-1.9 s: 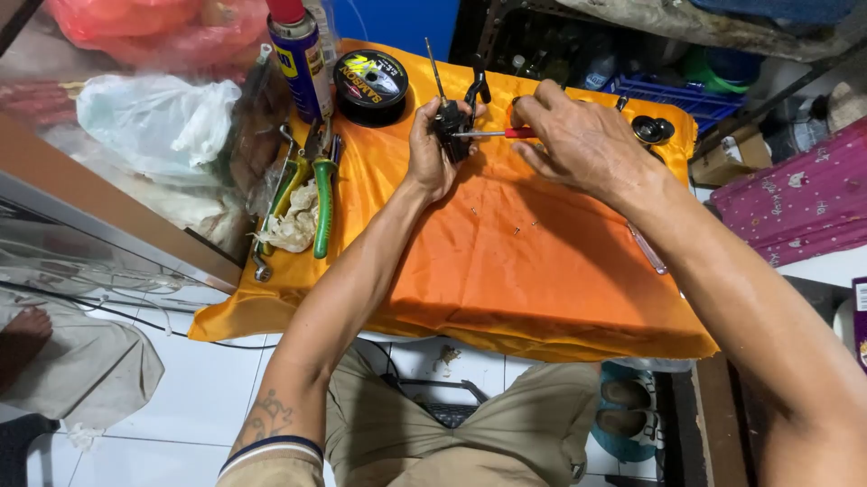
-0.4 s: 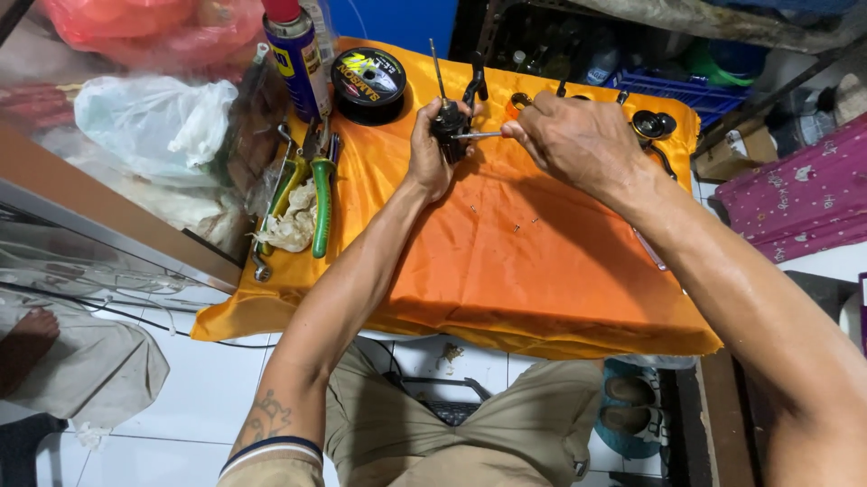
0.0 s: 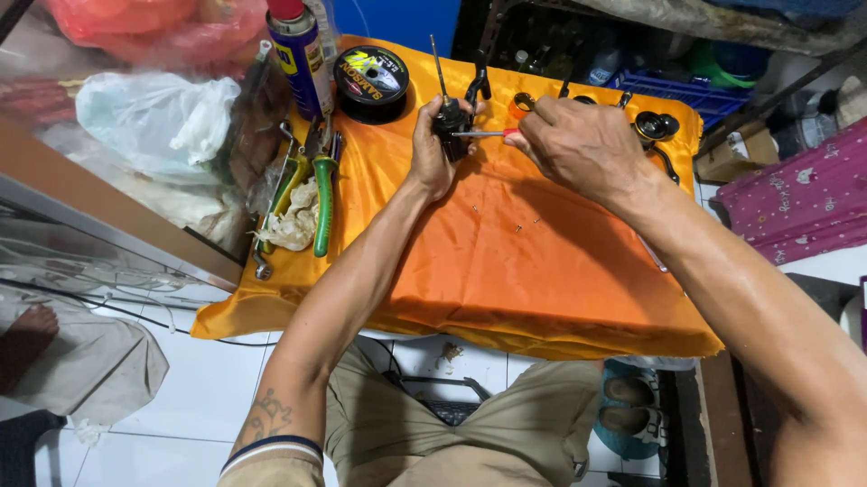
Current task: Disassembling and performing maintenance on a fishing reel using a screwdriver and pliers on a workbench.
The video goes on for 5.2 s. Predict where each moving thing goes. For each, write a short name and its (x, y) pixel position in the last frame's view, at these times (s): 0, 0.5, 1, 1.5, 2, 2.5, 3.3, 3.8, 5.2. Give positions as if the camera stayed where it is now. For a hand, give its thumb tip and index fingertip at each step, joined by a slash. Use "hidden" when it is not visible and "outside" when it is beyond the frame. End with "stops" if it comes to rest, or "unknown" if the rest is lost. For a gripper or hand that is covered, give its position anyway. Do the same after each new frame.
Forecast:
black fishing reel body: (452, 129) (454, 128) (453, 126) (455, 127) (455, 127) (456, 127) (457, 128) (456, 125) (430, 112)
screwdriver shaft with red collar: (509, 133) (511, 136) (512, 131) (510, 132) (509, 136) (510, 138) (508, 146) (514, 138) (489, 198)
left hand: (438, 97)/(470, 108) (438, 98)/(471, 108) (436, 96)/(470, 107) (438, 96)/(472, 107) (439, 97)/(471, 108) (440, 97)/(471, 108) (441, 99)/(474, 111) (437, 96)/(476, 108) (401, 82)/(450, 80)
right hand: (515, 139)/(543, 140) (515, 139)/(539, 140) (517, 137)/(542, 138) (516, 139)/(539, 137) (521, 139)/(540, 134) (523, 137)/(542, 143) (518, 150)/(528, 172) (522, 146)/(539, 147) (481, 205)/(475, 195)

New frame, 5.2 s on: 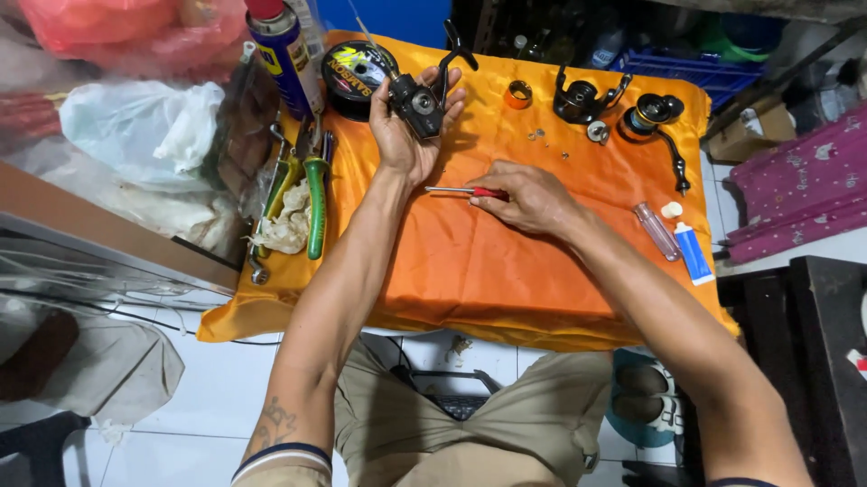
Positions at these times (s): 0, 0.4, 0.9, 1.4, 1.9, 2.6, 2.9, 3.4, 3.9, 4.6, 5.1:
black fishing reel body: (417, 107) (416, 109) (421, 113) (416, 113) (424, 114) (411, 107) (398, 104) (401, 104) (404, 105) (423, 111) (425, 110)
screwdriver shaft with red collar: (482, 192) (475, 202) (487, 140) (455, 106) (464, 112) (494, 134) (467, 157) (454, 168) (480, 137) (472, 138) (468, 140)
left hand: (386, 78)/(436, 73) (389, 79)/(435, 78) (396, 81)/(442, 79) (388, 86)/(435, 73) (399, 84)/(445, 75) (382, 81)/(426, 63) (367, 81)/(408, 60) (372, 81)/(413, 61) (373, 81)/(416, 62) (394, 84)/(440, 71) (394, 82)/(440, 71)
right hand: (474, 200)/(469, 189) (469, 207)/(460, 197) (469, 144)/(471, 149) (444, 108)/(448, 101) (447, 112)/(447, 105) (465, 151)/(462, 146) (455, 170)/(444, 162) (458, 171)/(444, 168) (456, 139)/(456, 139) (447, 135)/(453, 138) (455, 143)/(456, 135)

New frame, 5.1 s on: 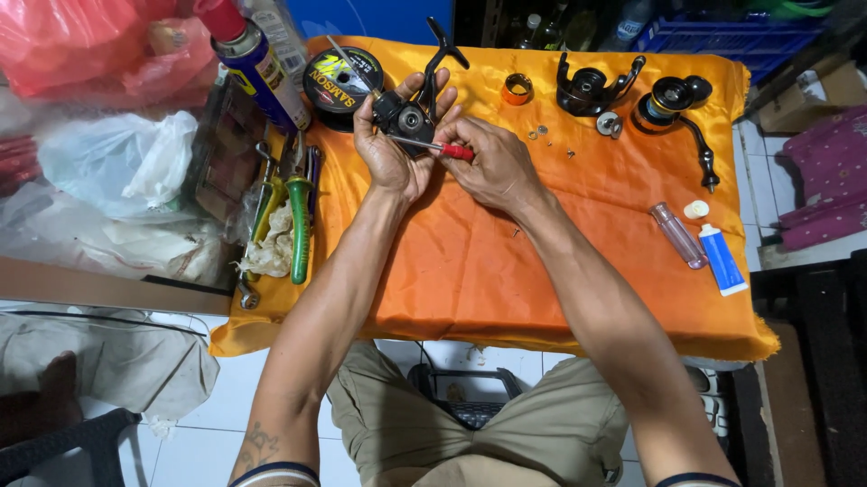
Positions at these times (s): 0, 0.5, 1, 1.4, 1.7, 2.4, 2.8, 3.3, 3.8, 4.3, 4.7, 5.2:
screwdriver shaft with red collar: (457, 152) (456, 151) (454, 148) (450, 117) (457, 164) (515, 169) (501, 173) (479, 179) (483, 170) (468, 139) stops
clear pinkish screwdriver handle: (679, 235) (679, 235) (679, 235) (679, 235) (679, 235) (679, 235) (679, 235) (679, 235) (679, 235) (671, 225) (664, 217) (557, 186)
left hand: (371, 96)/(420, 79) (373, 96)/(426, 81) (368, 87)/(421, 75) (361, 84)/(413, 71) (362, 91)/(414, 76) (379, 97)/(434, 86) (378, 100)/(430, 87) (387, 99)/(440, 93) (386, 99)/(439, 94) (368, 105)/(418, 84) (356, 103)/(405, 77) (357, 104)/(406, 77)
right hand: (443, 155)/(443, 146) (434, 149)/(442, 147) (424, 149)/(440, 144) (458, 123)/(461, 106) (489, 158)/(489, 140) (520, 158)/(521, 140) (507, 165)/(500, 148) (481, 178)/(482, 157) (494, 172)/(491, 152) (597, 200)/(613, 171) (656, 216)/(673, 210) (540, 185)/(545, 165)

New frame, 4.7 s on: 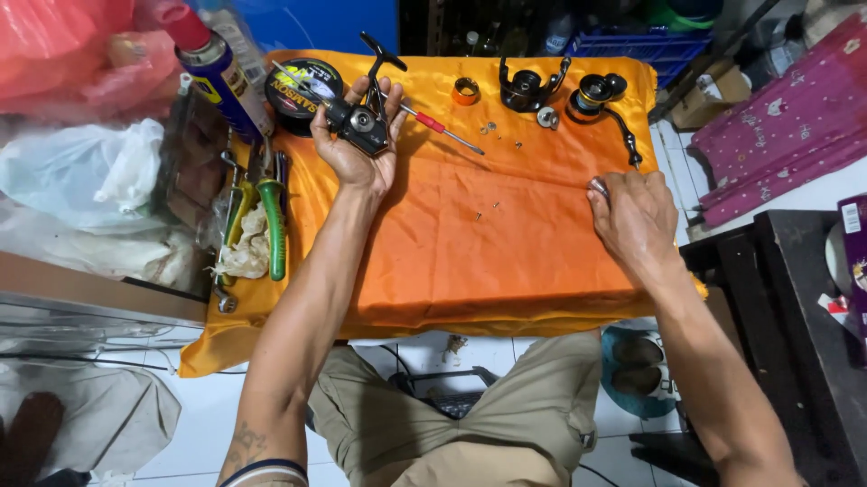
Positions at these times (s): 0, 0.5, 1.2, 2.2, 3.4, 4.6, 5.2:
black fishing reel body: (359, 126) (361, 125) (356, 124) (374, 130) stops
screwdriver shaft with red collar: (431, 123) (431, 123) (431, 123) (441, 130) (433, 131) (537, 175) (474, 138)
clear pinkish screwdriver handle: (601, 191) (509, 169) (510, 162) (481, 155) (471, 155) hidden (505, 141)
left hand: (321, 107)/(365, 82) (322, 108)/(366, 82) (320, 108)/(360, 78) (337, 110)/(381, 87) (341, 107)/(387, 88) (341, 106)/(391, 80) (346, 106)/(396, 82)
right hand: (595, 192)/(608, 185) (495, 169)/(497, 153) (493, 164)/(493, 145) (461, 158)/(474, 143) (445, 145)/(450, 152) (554, 151)/(559, 169) (494, 148)/(475, 122)

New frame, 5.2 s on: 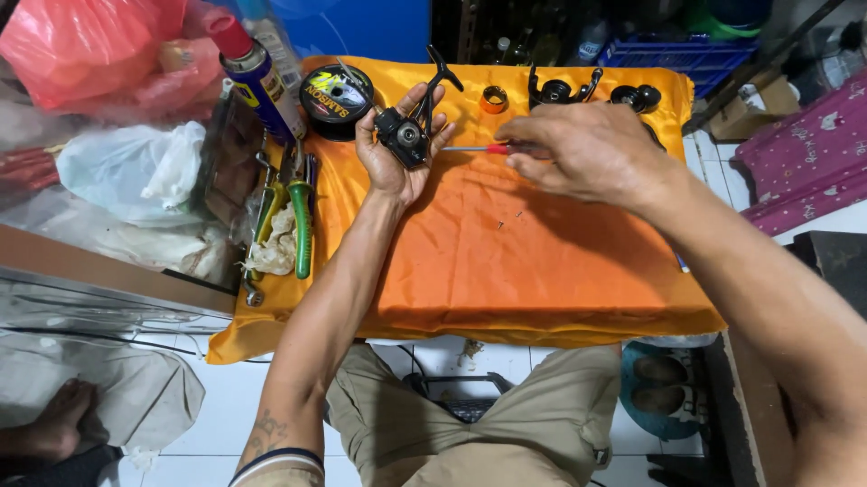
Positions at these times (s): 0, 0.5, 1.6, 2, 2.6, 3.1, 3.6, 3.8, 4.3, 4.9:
screwdriver shaft with red collar: (497, 149) (477, 160) (468, 160) (468, 160) (472, 162) (470, 159) (471, 161) (467, 161) (465, 159) (466, 171)
clear pinkish screwdriver handle: (530, 150) (506, 161) hidden hidden hidden hidden hidden hidden hidden (492, 175)
right hand: (518, 157)/(500, 130) (495, 165)/(505, 152) (490, 146)/(494, 141) (483, 157)/(500, 149) (482, 166)/(498, 149) (474, 168)/(503, 149) (468, 171)/(510, 164) (486, 154)/(492, 147) (468, 168)/(492, 156) (472, 182)/(482, 168)

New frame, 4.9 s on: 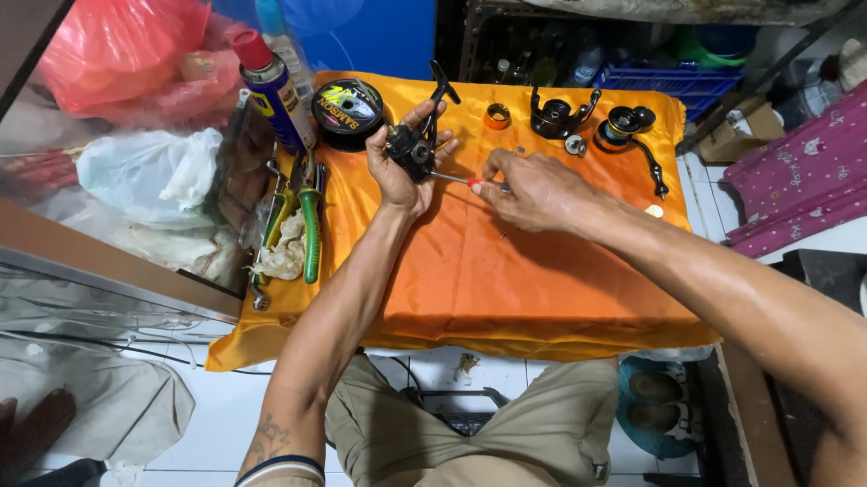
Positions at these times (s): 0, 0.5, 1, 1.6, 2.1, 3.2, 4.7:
screwdriver shaft with red collar: (474, 183) (474, 183) (474, 183) (477, 183) (456, 181) (467, 162) (481, 161)
left hand: (383, 129)/(430, 101) (382, 130)/(430, 122) (385, 131)/(426, 137) (382, 131)/(420, 141) (384, 130)/(421, 140) (379, 129)/(414, 138) (384, 132)/(421, 142)
right hand: (480, 192)/(488, 180) (483, 199)/(489, 181) (486, 198)/(489, 183) (484, 207)/(479, 181) (484, 201)/(469, 193) (491, 178)/(485, 169) (491, 169)/(513, 168)

